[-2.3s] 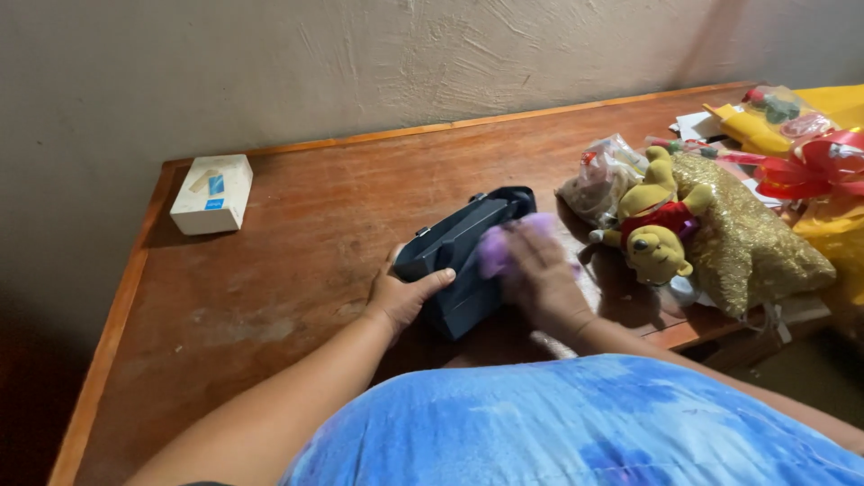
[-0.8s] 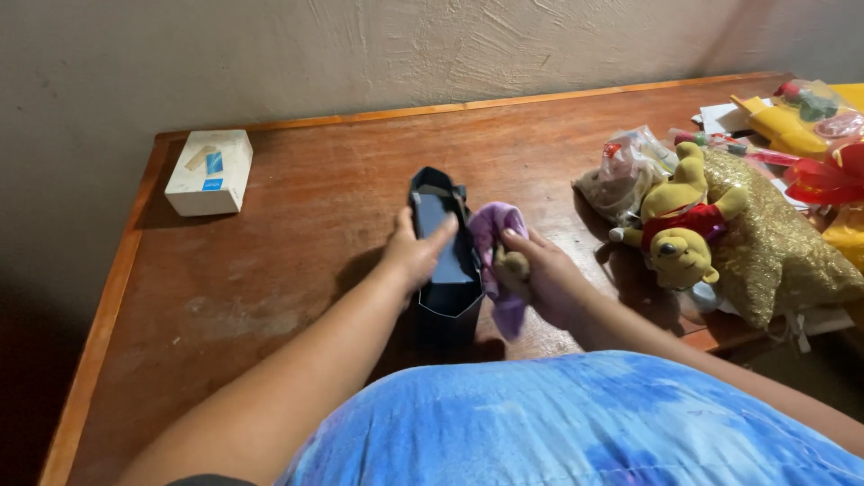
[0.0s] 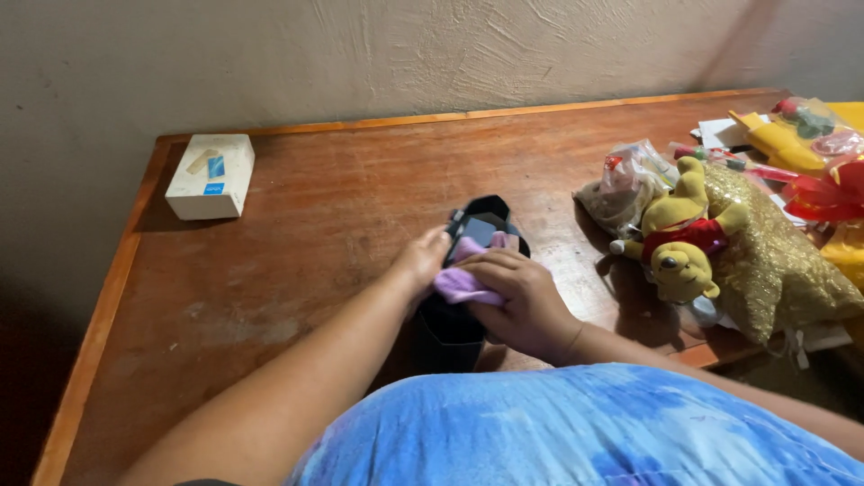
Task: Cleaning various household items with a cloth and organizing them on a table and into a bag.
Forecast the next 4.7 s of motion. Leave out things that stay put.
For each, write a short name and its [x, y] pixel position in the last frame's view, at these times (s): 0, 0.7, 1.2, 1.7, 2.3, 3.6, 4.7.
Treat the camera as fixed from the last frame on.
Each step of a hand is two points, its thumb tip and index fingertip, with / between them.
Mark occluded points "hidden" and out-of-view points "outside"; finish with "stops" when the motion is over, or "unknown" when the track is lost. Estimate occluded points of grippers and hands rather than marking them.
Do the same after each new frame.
dark navy gift bag: [466, 277] [440, 273] [443, 275] [446, 273] [342, 239] [266, 155] [278, 150]
purple cloth: [470, 273] [475, 228] [498, 243] [509, 291] [418, 291] [417, 312] [621, 181]
clear zip bag of small items: [628, 182] [628, 182] [628, 182] [628, 182] [628, 182] [628, 182] [639, 210]
tan stocking: [601, 209] [601, 209] [601, 209] [601, 209] [601, 209] [601, 209] [540, 253]
left hand: [449, 234]/[460, 227] [462, 251]/[433, 205] [435, 259]/[421, 220] [493, 333]/[444, 234] [376, 286]/[351, 239] [252, 184]/[252, 149] [483, 326]/[471, 282]
right hand: [472, 304]/[457, 271] [472, 246]/[474, 212] [491, 262]/[489, 231] [492, 324]/[492, 280] [420, 334]/[396, 293] [418, 362]/[400, 303] [631, 155]/[628, 162]

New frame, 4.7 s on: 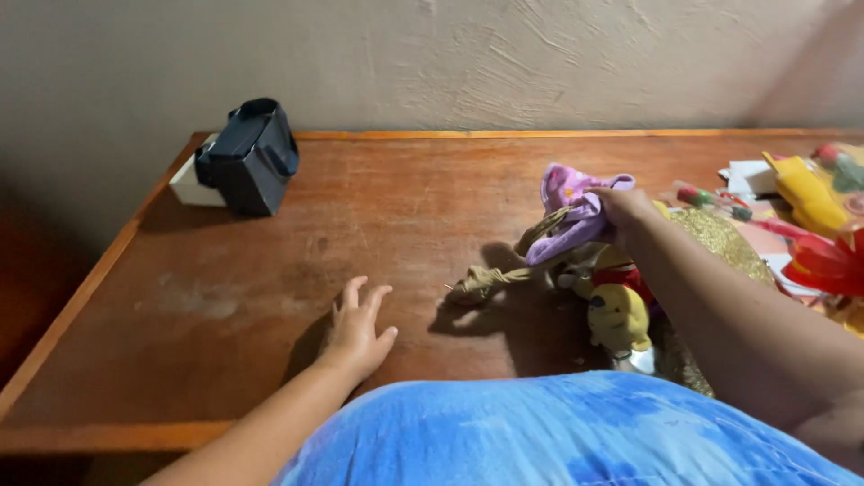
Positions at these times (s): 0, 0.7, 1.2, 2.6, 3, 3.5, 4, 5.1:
purple cloth: [574, 212] [530, 285] [540, 264] [463, 263] [464, 255] [377, 263] [380, 259] [435, 275]
clear zip bag of small items: [583, 243] [527, 230] [539, 214] [466, 316] [422, 283] [374, 302] [367, 312] [383, 294]
tan stocking: [497, 274] [465, 316] [465, 351] stops
left hand: [392, 332]/[388, 289] [437, 319]/[421, 285] [465, 306]/[450, 273] [443, 290]/[452, 280] [398, 260]/[409, 259] [355, 260]/[376, 261] [375, 291]/[381, 270] [368, 306]/[362, 258]
right hand: [584, 186]/[582, 193] [530, 275]/[531, 262] [552, 258]/[551, 248] [475, 282]/[468, 265] [468, 281]/[459, 269] [394, 267]/[395, 248] [389, 295]/[374, 268] [437, 263]/[422, 279]

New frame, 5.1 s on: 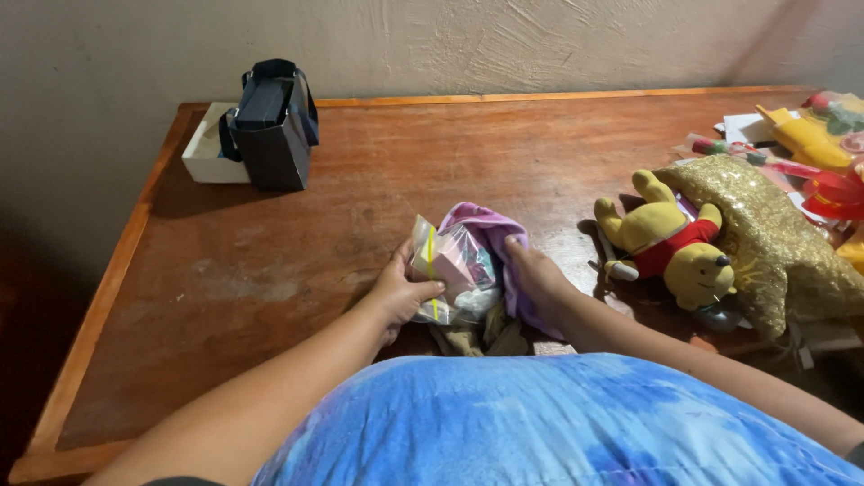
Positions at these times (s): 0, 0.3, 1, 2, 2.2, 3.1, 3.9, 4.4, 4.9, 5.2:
purple cloth: [505, 250] [530, 264] [533, 247] [460, 248] [443, 228] [477, 265] [463, 204] [498, 265] [484, 283] [480, 288]
clear zip bag of small items: [455, 273] [467, 264] [443, 245] [427, 283] [421, 298] [441, 272] [455, 275] [449, 282] [406, 255] [425, 244]
left hand: [445, 287]/[424, 238] [435, 280]/[438, 240] [410, 242]/[429, 195] [436, 252]/[458, 266] [426, 248]/[460, 266] [421, 235]/[457, 249] [436, 221]/[469, 239] [432, 228]/[445, 248] [377, 186]/[358, 178] [455, 293]/[391, 231]
right hand: [508, 238]/[489, 255] [542, 211]/[483, 239] [539, 197]/[521, 210] [455, 267]/[439, 270] [440, 284]/[429, 262] [471, 245]/[439, 260] [486, 219]/[448, 240] [491, 244]/[479, 265] [504, 254]/[482, 273] [461, 282]/[445, 283]

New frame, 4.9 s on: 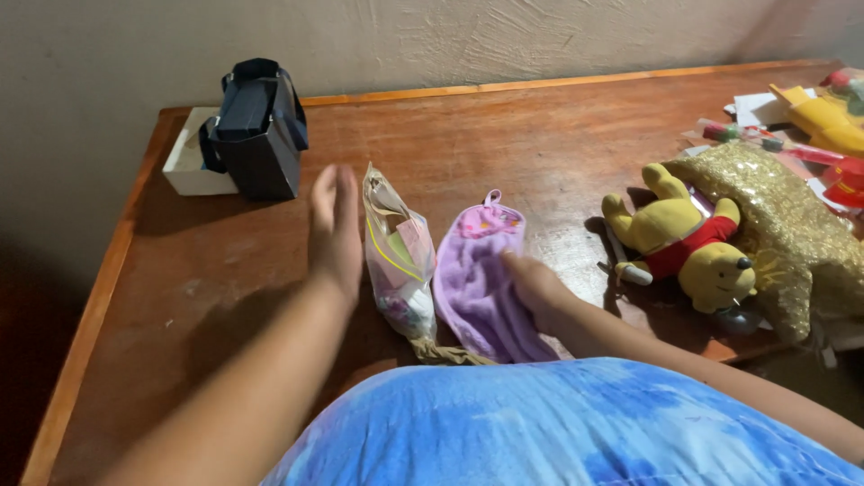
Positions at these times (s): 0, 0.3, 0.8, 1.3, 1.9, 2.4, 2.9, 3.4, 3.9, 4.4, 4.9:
purple cloth: [483, 281] [478, 287] [468, 277] [472, 267] [507, 271] [726, 245] [759, 241] [722, 238] [735, 235] [714, 207] [707, 196]
clear zip bag of small items: [400, 257] [419, 244] [370, 195] [336, 137] [315, 142] stops
Winnie the Pooh plush: [679, 239] [679, 239] [679, 239] [679, 239] [679, 239] [689, 203] [863, 230] [831, 211] outside stops
gold sequin pouch: [776, 232] [776, 232] [776, 232] [776, 232] [776, 232] [776, 232] [792, 188] [755, 189] [720, 294] [691, 281] [690, 300]
left hand: [364, 185]/[346, 176] [452, 294]/[383, 232] [362, 217]/[343, 185] [310, 164]/[309, 156] [430, 216]/[421, 205] [645, 260]/[631, 228] [726, 253]/[648, 205] [632, 200]/[629, 195] [748, 234]/[671, 186] [685, 221]/[644, 192] [697, 188]/[679, 202]
right hand: [503, 250]/[481, 270] [459, 282]/[442, 282] [467, 274]/[452, 279] [475, 266]/[461, 273] [511, 228]/[494, 234] [730, 203]/[704, 197] [796, 233]/[805, 209] [746, 221]/[743, 194] [789, 191]/[787, 178] [772, 193]/[751, 195] [744, 191]/[721, 178]

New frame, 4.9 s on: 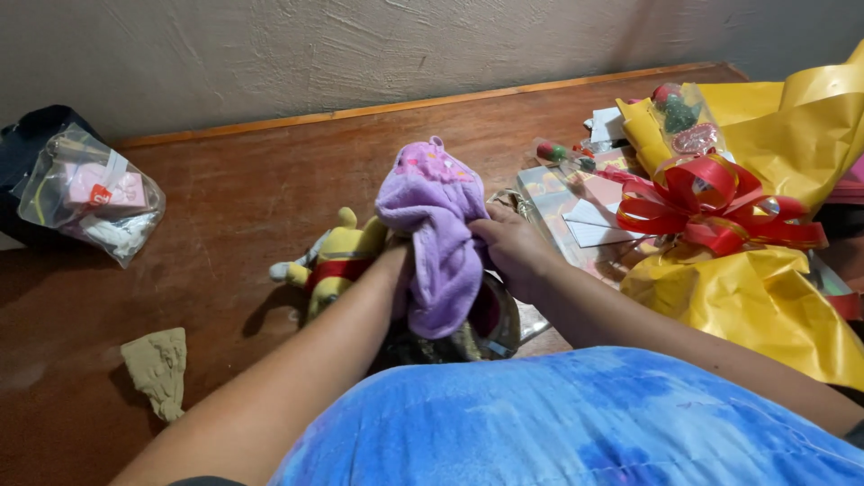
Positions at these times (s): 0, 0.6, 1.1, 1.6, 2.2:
purple cloth: [436, 232] [544, 229] [431, 246] [445, 225] [480, 191]
gold sequin pouch: [452, 331] [412, 254] [416, 320] [416, 302] [407, 271]
left hand: [436, 222]/[442, 232] [389, 217]/[381, 202] [430, 233]/[444, 231] [356, 277]/[349, 273] [345, 234]/[350, 200]
right hand: [466, 227]/[453, 213] [528, 172]/[527, 167] [443, 245]/[430, 214] [439, 230]/[431, 212] [485, 161]/[482, 107]

